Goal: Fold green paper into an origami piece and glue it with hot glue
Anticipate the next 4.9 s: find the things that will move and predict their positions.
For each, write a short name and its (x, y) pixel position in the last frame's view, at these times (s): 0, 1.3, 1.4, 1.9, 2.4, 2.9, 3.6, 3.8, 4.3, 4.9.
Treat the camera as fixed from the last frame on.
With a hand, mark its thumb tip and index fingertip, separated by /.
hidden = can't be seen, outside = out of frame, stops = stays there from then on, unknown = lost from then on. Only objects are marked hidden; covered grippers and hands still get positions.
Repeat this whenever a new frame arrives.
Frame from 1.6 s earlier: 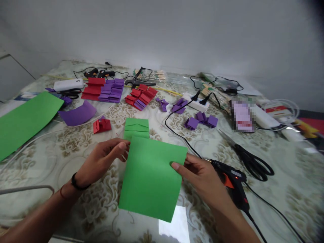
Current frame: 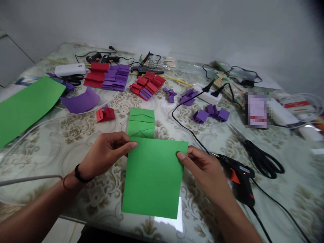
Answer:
green paper sheet: (153, 178) (154, 181) (153, 182) (154, 186) (156, 188) (155, 184) (149, 216) (140, 185) (138, 169) (136, 146)
left hand: (137, 144)/(129, 153) (138, 147)/(135, 147) (139, 150)/(139, 144) (141, 153)/(144, 145) (142, 155)/(147, 146) (140, 151)/(143, 144) (146, 159)/(146, 164) (131, 139)/(129, 141) (125, 129)/(121, 129) (115, 120)/(109, 119)
right hand: (176, 153)/(178, 162) (175, 153)/(186, 168) (175, 153)/(187, 170) (177, 153)/(188, 170) (182, 151)/(183, 166) (178, 151)/(176, 157) (150, 167)/(149, 173) (161, 170)/(162, 177) (175, 156)/(170, 150) (176, 167)/(163, 153)

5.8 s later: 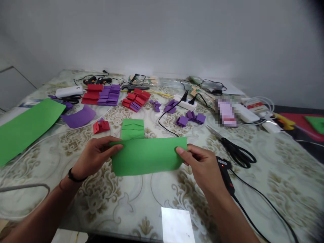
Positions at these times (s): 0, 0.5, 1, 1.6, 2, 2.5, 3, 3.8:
green paper sheet: (148, 155) (149, 162) (147, 171) (138, 169) (136, 168) (142, 187) (144, 197) (142, 200)
left hand: (123, 147)/(123, 146) (125, 150)/(125, 149) (129, 163)/(115, 168) (131, 159)/(114, 165) (125, 164)/(126, 150) (107, 161)/(103, 139) (134, 171)/(139, 158) (135, 171)/(141, 155)
right hand: (175, 148)/(182, 160) (173, 147)/(182, 160) (171, 149)/(171, 153) (167, 154)/(164, 145) (169, 165)/(162, 162) (175, 159)/(170, 150) (169, 164)/(164, 159) (170, 167)/(175, 177)

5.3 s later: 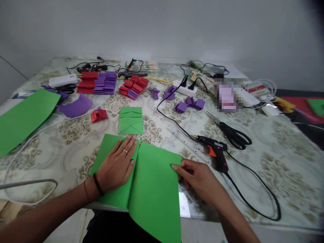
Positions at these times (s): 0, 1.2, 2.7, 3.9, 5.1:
green paper sheet: (142, 182) (141, 174) (145, 176) (156, 175) (160, 172)
green paper half sheet: hidden hidden hidden (111, 158) (98, 162)
left hand: (132, 160)/(138, 143) (129, 162)/(137, 144) (128, 172)/(138, 153) (124, 183)/(137, 161) (114, 193)/(122, 169)
right hand: (171, 164)/(182, 177) (170, 170)/(178, 183) (170, 186)/(180, 200) (170, 198)/(182, 215) (175, 192)/(188, 216)

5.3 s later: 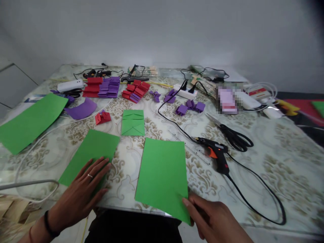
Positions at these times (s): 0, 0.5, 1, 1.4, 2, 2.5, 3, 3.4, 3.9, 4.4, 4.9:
green paper sheet: (163, 175) (155, 174) (156, 187) (150, 178) (150, 166) (151, 164) (155, 162) stops
green paper half sheet: (91, 159) (80, 153) stops
left hand: (103, 186)/(111, 165) (132, 170)/(141, 157) (140, 159)/(149, 147) (141, 158)/(150, 145) (144, 154)/(150, 146) (147, 167)/(149, 149) (149, 171)/(152, 154) (153, 173)/(153, 154) (149, 170)/(154, 157) (151, 173)/(155, 157) (152, 176)/(156, 157)
right hand: (180, 200)/(191, 223) (173, 187)/(172, 184) (180, 199)/(170, 194) (169, 186)/(170, 192) (164, 162)/(170, 171) (162, 156)/(164, 159) (164, 155)/(163, 143) (163, 153)/(160, 143) stops

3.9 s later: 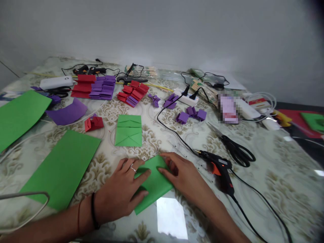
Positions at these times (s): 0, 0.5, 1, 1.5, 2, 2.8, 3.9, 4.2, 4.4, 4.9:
green paper sheet: (153, 181) (153, 182) (153, 181) (153, 184) (152, 188) (162, 218) (151, 185) (150, 188) (151, 186) (152, 158)
left hand: (145, 190)/(152, 173) (148, 195)/(152, 173) (149, 198)/(154, 173) (149, 198)/(153, 173) (155, 201)/(149, 165) (136, 160)/(141, 153) (143, 168)/(151, 164) (149, 178)/(149, 179) (145, 172)/(142, 184) (129, 149)/(121, 162)
right hand: (162, 168)/(158, 157) (161, 168)/(157, 155) (161, 167)/(157, 155) (159, 172)/(157, 161) (160, 169)/(158, 156) (207, 235)/(200, 234) (153, 165)/(157, 145) (149, 162)/(156, 148) (150, 161)/(156, 147) unknown

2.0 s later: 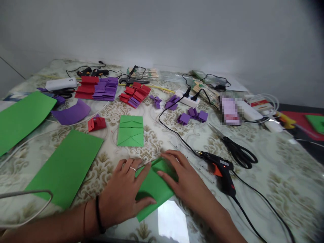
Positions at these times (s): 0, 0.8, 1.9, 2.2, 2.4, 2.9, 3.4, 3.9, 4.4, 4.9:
green paper sheet: (154, 187) (164, 214) (152, 184) (152, 187) (152, 184) (154, 157) (150, 151) (156, 165) (151, 173) (148, 179)
left hand: (156, 200)/(151, 165) (138, 159)/(143, 153) (145, 166)/(153, 163) (151, 177)/(151, 178) (147, 171)/(144, 183) (131, 149)/(123, 161) (126, 148)/(130, 142) (128, 159)/(133, 148) unknown
right hand: (162, 169)/(159, 156) (207, 229)/(201, 229) (155, 164)/(158, 145) (150, 161)/(157, 148) (152, 160)/(158, 147) unknown

